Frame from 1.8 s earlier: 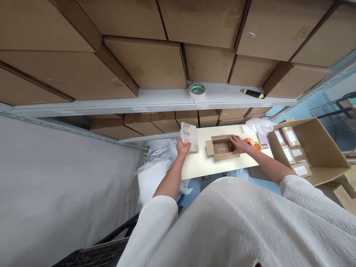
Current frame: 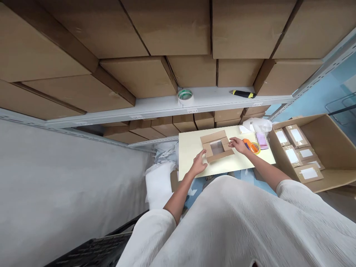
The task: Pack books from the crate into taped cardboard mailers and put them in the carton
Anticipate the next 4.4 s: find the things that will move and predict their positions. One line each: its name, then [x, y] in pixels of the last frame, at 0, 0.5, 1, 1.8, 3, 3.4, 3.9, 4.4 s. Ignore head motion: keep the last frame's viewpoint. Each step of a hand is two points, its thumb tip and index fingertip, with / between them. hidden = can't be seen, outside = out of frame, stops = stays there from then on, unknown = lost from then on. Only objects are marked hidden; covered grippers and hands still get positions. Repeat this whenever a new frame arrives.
orange and blue tape dispenser: [251, 146] [251, 146] [251, 146] [249, 145] [220, 138] [229, 139] [227, 139] [220, 140]
left hand: [205, 163]/[205, 150] [206, 150]/[199, 139] [207, 151]/[209, 145] [208, 150]/[209, 143] [207, 149]/[210, 143] [207, 147]/[209, 143] [219, 138]/[214, 136] [208, 143]/[202, 137]
right hand: [231, 140]/[229, 140] [227, 133]/[225, 130] [237, 145]/[235, 142] [247, 150]/[248, 148] [224, 146]/[224, 140] [232, 147]/[231, 140] [232, 147]/[231, 140] [227, 147]/[226, 141]

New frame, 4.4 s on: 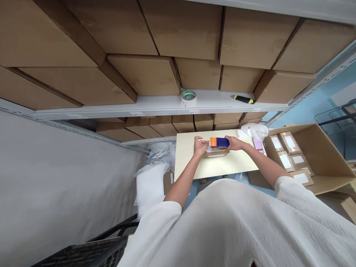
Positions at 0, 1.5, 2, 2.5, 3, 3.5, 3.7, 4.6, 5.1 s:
orange and blue tape dispenser: [220, 142] [218, 142] [218, 143] [227, 143] [246, 143] [234, 146] [233, 146] [230, 118] [214, 99]
left hand: [207, 144]/[202, 139] [202, 149]/[198, 146] [208, 152]/[206, 139] [208, 152]/[207, 141] stops
right hand: [226, 150]/[225, 143] [228, 146]/[225, 142] [227, 147]/[224, 142] [236, 148]/[233, 142] [256, 147]/[251, 143] [242, 150]/[238, 143] [236, 153]/[234, 146] [236, 124]/[234, 119] [219, 103]/[217, 95]

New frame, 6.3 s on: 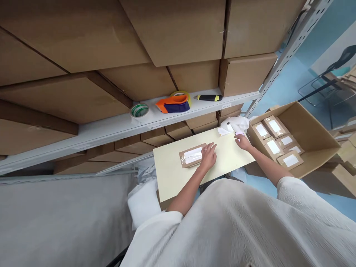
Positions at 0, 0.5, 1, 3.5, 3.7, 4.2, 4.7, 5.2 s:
white shipping label: hidden hidden hidden [199, 138] [194, 139] [192, 152] stops
white strip of label backing paper: [236, 125] [234, 123] [239, 118] [239, 123] stops
left hand: [213, 153]/[217, 145] [223, 146]/[225, 141] [229, 136]/[231, 131] [194, 139]/[189, 135] [191, 143]/[183, 137] [179, 152]/[176, 147] [185, 156]/[182, 153] [186, 161]/[185, 157]
right hand: [236, 140]/[234, 137] [226, 131]/[227, 129] [235, 119]/[238, 120] [231, 124]/[234, 126] [214, 139]/[217, 135] [201, 148]/[202, 147] [201, 152]/[202, 148] [203, 151]/[201, 146]

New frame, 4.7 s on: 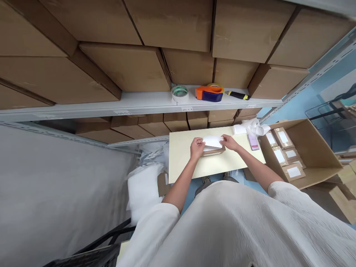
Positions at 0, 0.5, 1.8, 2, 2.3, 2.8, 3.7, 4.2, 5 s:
small cardboard mailer box: [213, 148] [213, 148] [213, 148] [213, 148] [212, 147] [239, 146] [300, 157] [301, 154] [296, 151]
white shipping label: [212, 141] [211, 144] [211, 145] [211, 145] [212, 146] [240, 145] [303, 156] [302, 152] [298, 150]
left hand: [204, 142]/[202, 140] [202, 148]/[202, 144] [209, 154]/[210, 144] [209, 154]/[206, 143] [211, 155]/[205, 144] [235, 154]/[232, 141] [295, 157]/[296, 149] [293, 149]/[298, 145] [290, 144]/[293, 144]
right hand: [220, 142]/[220, 140] [219, 143]/[218, 138] [212, 155]/[212, 143] [213, 153]/[217, 141] [218, 155]/[222, 143] [242, 156]/[249, 145] [301, 167]/[310, 162] [301, 163]/[308, 160] [296, 160]/[301, 158]

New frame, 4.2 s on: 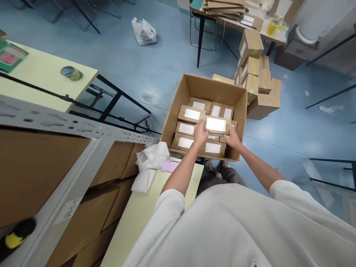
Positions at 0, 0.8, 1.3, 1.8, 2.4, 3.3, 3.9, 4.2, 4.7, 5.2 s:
small cardboard mailer box: [216, 125] [214, 117] [215, 118] [214, 116] [212, 121] [215, 122] [215, 122] [215, 122] hidden hidden
white shipping label: [216, 125] [214, 116] [214, 118] [214, 115] [212, 121] [215, 122] [215, 122] [215, 122] hidden hidden
left hand: [208, 130]/[207, 120] [204, 119]/[206, 113] [207, 123]/[207, 114] [208, 123]/[207, 115] [210, 129]/[207, 121] [205, 143]/[202, 136] [202, 190]/[193, 182] [198, 233]/[185, 228] outside outside
right hand: [225, 136]/[226, 123] [222, 126]/[224, 116] [222, 129]/[222, 118] [219, 129]/[222, 119] [217, 134]/[218, 125] [211, 140]/[210, 135] [207, 176]/[201, 170] [198, 212]/[190, 208] outside outside

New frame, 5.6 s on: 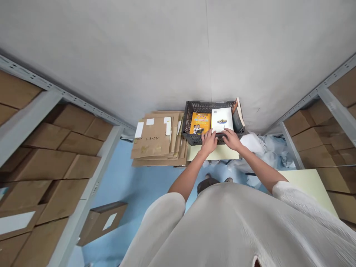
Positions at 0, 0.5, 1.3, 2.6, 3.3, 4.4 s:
white book with a car picture: [222, 120] [221, 120] [212, 123] [199, 126] [197, 123] [197, 123]
yellow book with a blue stripe: hidden hidden [223, 118] [215, 118] [209, 118] [295, 187]
left hand: [216, 138]/[216, 131] [213, 129]/[216, 125] [203, 128]/[206, 124] [209, 132]/[211, 126] [203, 124]/[206, 123] [285, 183]/[291, 179]
right hand: [223, 137]/[220, 131] [221, 130]/[219, 125] [212, 130]/[211, 126] [218, 127]/[223, 117] [215, 126]/[216, 124] [300, 195]/[300, 193]

